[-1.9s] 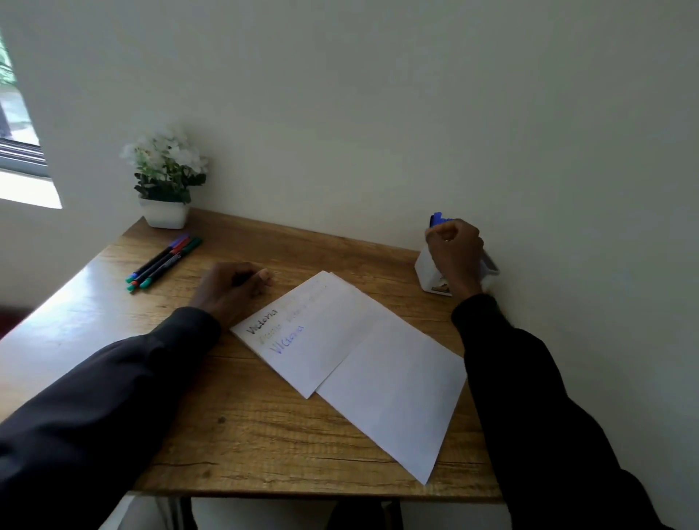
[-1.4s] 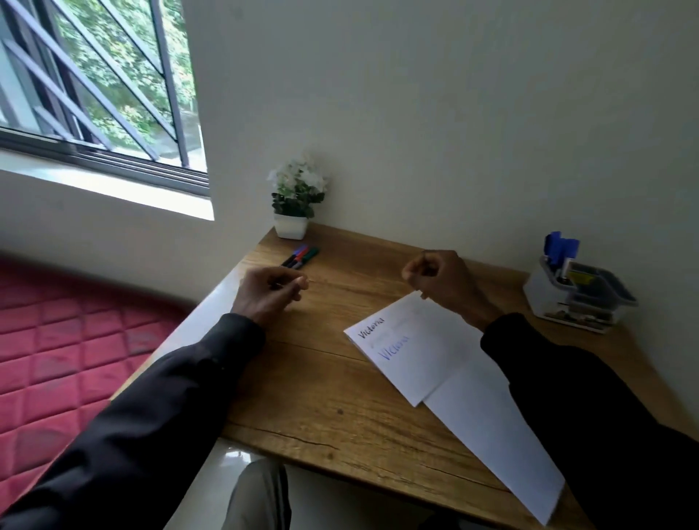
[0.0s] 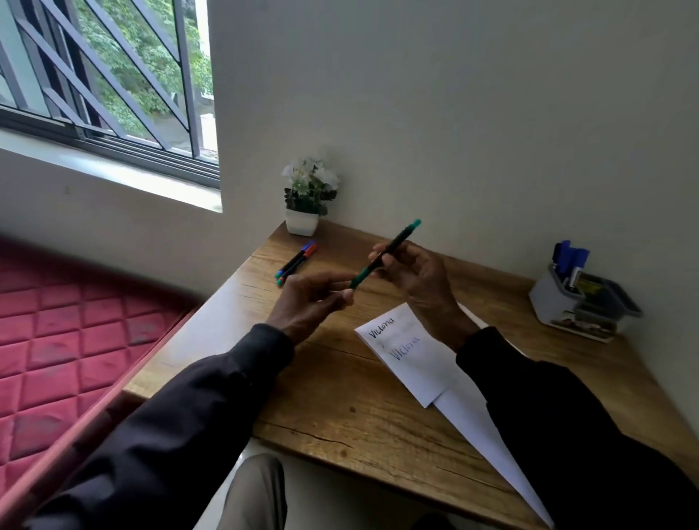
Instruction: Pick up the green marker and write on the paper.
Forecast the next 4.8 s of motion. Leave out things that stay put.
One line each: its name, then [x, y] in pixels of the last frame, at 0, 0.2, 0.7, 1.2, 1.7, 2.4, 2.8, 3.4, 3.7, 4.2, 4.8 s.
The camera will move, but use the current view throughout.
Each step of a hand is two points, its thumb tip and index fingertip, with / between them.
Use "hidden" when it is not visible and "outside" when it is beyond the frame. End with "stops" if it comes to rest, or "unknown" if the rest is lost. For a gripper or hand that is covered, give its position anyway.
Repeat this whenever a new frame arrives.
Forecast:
green marker: [386, 254] [423, 282] [573, 266] [499, 325] [490, 325] [465, 321] [468, 323] stops
green marker cap: hidden hidden [322, 247] [392, 299] [399, 311] stops
left hand: [353, 296]/[355, 278] [376, 294]/[381, 279] [330, 254]/[335, 254] [388, 302]/[396, 293] [395, 311]/[404, 302] stops
right hand: [384, 260]/[376, 250] [405, 273]/[406, 275] [535, 251]/[519, 252] [471, 318]/[468, 310] [464, 323]/[464, 310] [438, 320]/[431, 323] [433, 324]/[436, 330] [431, 326]/[436, 333] [435, 330]/[442, 336] [433, 324]/[438, 333] [435, 324]/[442, 334]

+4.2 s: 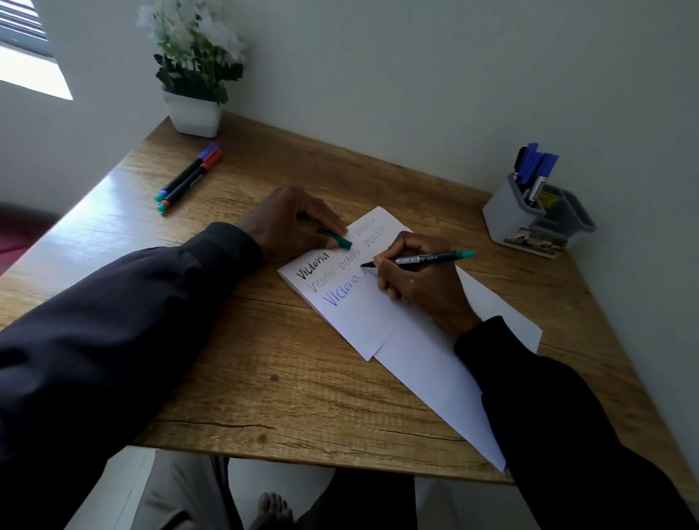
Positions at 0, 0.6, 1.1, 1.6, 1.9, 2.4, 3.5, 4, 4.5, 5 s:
green marker: [418, 260] [424, 259] [426, 259] [429, 258] [426, 257] [428, 254] [432, 253] [441, 249] [447, 242] [456, 246]
green marker cap: [336, 239] [336, 238] [337, 239] [336, 239] [336, 239] [336, 240] [336, 240] [336, 239] [337, 236] [340, 219]
left hand: [334, 241]/[346, 229] [334, 241]/[346, 229] [333, 241]/[345, 229] [334, 242]/[346, 229] [333, 240]/[346, 228] [334, 241]/[346, 230] [335, 243]/[346, 229] [335, 243]/[347, 229] [337, 240]/[347, 226] [336, 224]/[344, 213]
right hand: [378, 255]/[384, 266] [381, 255]/[388, 266] [384, 256]/[390, 267] [385, 256]/[393, 266] [384, 251]/[391, 261] [388, 249]/[392, 259] [392, 249]/[395, 258] [400, 244]/[403, 251] [406, 234]/[406, 243] [425, 236]/[407, 234]

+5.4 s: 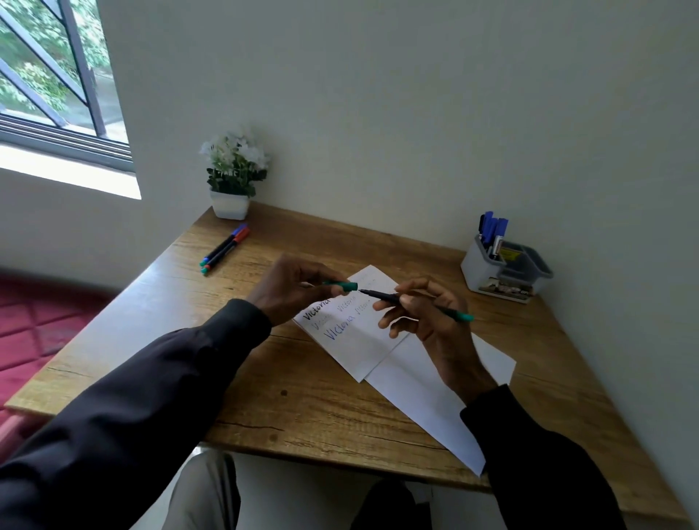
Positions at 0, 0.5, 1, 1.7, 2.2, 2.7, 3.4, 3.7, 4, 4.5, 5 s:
green marker: [417, 304] [399, 300] [406, 290] [498, 242] [509, 221] [491, 227] stops
left hand: [338, 291]/[347, 281] [350, 296]/[358, 288] [370, 285]/[375, 279] [375, 255]/[379, 241] [313, 262]/[315, 256] [312, 264]/[317, 257] [311, 266]/[314, 258] [310, 267]/[313, 256] [310, 266]/[316, 257] [284, 271]/[290, 265] [221, 269]/[225, 268]
right hand: [403, 294]/[393, 293] [389, 293]/[383, 297] [415, 279]/[397, 287] [491, 248]/[499, 239] [502, 227]/[508, 229] [492, 240]/[506, 237] [485, 236]/[505, 242] [484, 236]/[504, 241] [494, 235]/[494, 253] [406, 261]/[412, 280] [300, 256]/[302, 258]

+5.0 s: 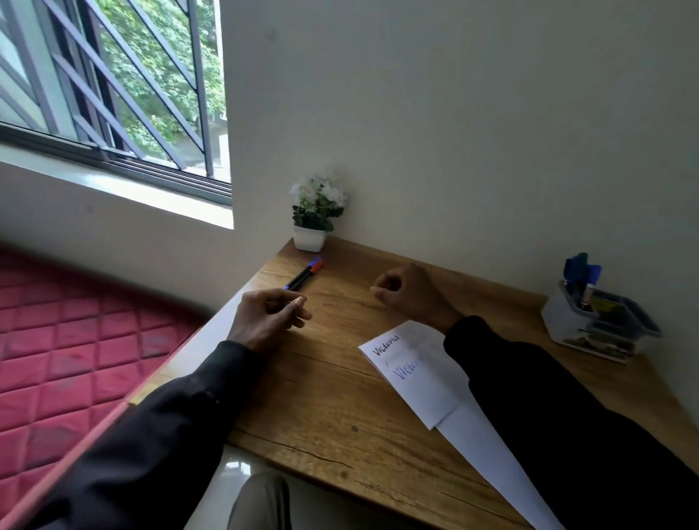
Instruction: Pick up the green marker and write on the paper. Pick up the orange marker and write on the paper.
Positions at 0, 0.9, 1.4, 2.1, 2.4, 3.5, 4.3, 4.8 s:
orange marker: [307, 275] [328, 291] [407, 274] [572, 281] [509, 305] [494, 332] [485, 331] [487, 329]
orange marker cap: hidden hidden hidden [343, 281] [392, 304] [412, 321] stops
left hand: [303, 300]/[305, 298] [304, 303]/[304, 300] [366, 300]/[365, 282] [361, 285]/[357, 285] [399, 307]/[397, 304] [418, 328]/[421, 321] stops
right hand: [372, 291]/[373, 294] [332, 288]/[323, 288] [409, 273]/[402, 268] [545, 265]/[521, 267] [475, 304]/[467, 304] [457, 326]/[456, 330] [453, 331]/[458, 337] [455, 328]/[459, 336]

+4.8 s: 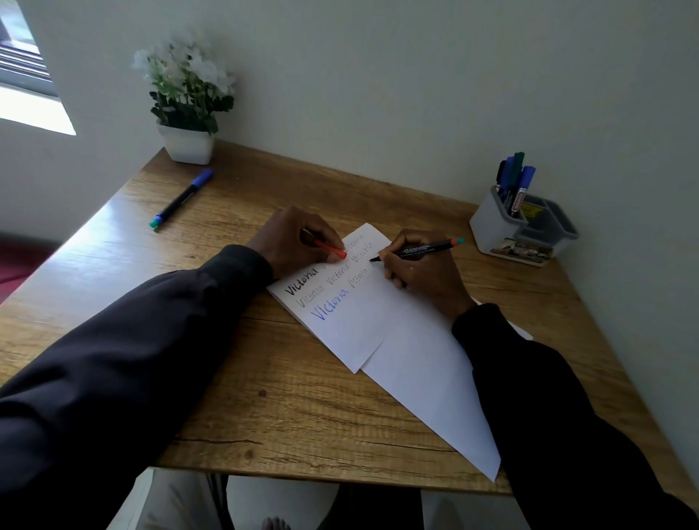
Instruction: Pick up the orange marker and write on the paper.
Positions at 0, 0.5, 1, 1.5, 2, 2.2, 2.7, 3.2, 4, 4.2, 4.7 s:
orange marker: [417, 250] [421, 250] [418, 252] [423, 249] [419, 249] [421, 247] [424, 248] [425, 246] [428, 243] stops
right hand: [383, 251]/[387, 259] [386, 252]/[392, 258] [383, 255]/[389, 263] [387, 250]/[393, 257] [383, 249]/[388, 257] [385, 248]/[390, 256] [386, 250]/[392, 258] [390, 247]/[393, 255] [394, 244]/[398, 251] stops

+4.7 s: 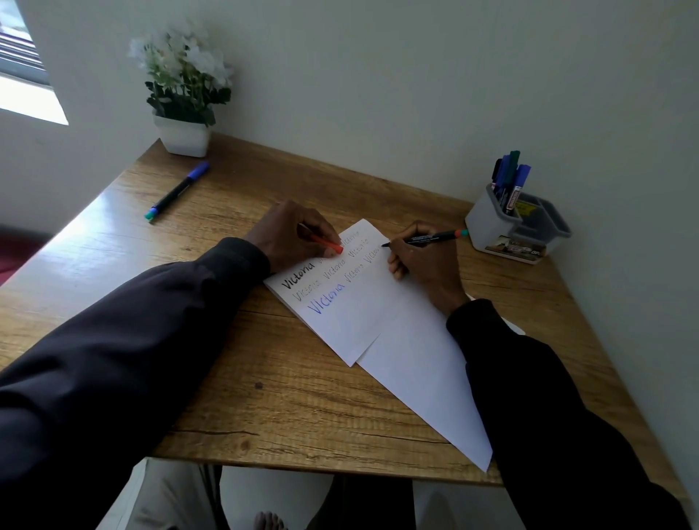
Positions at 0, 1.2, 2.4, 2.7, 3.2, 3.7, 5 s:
orange marker: [425, 238] [441, 223] [415, 246] [396, 251] [411, 227] [524, 194] [531, 194]
orange marker cap: [328, 245] [329, 224] [323, 230] hidden hidden hidden hidden
left hand: [336, 252]/[338, 242] [336, 227]/[342, 220] [331, 244]/[339, 225] [339, 246]/[348, 232] [382, 227]/[390, 218] [357, 212]/[359, 204] [294, 214]/[294, 212]
right hand: [392, 242]/[395, 246] [410, 217]/[400, 213] [400, 237]/[390, 238] [378, 244]/[371, 246] [427, 228]/[411, 219] [516, 190]/[520, 183] [512, 200]/[523, 204]

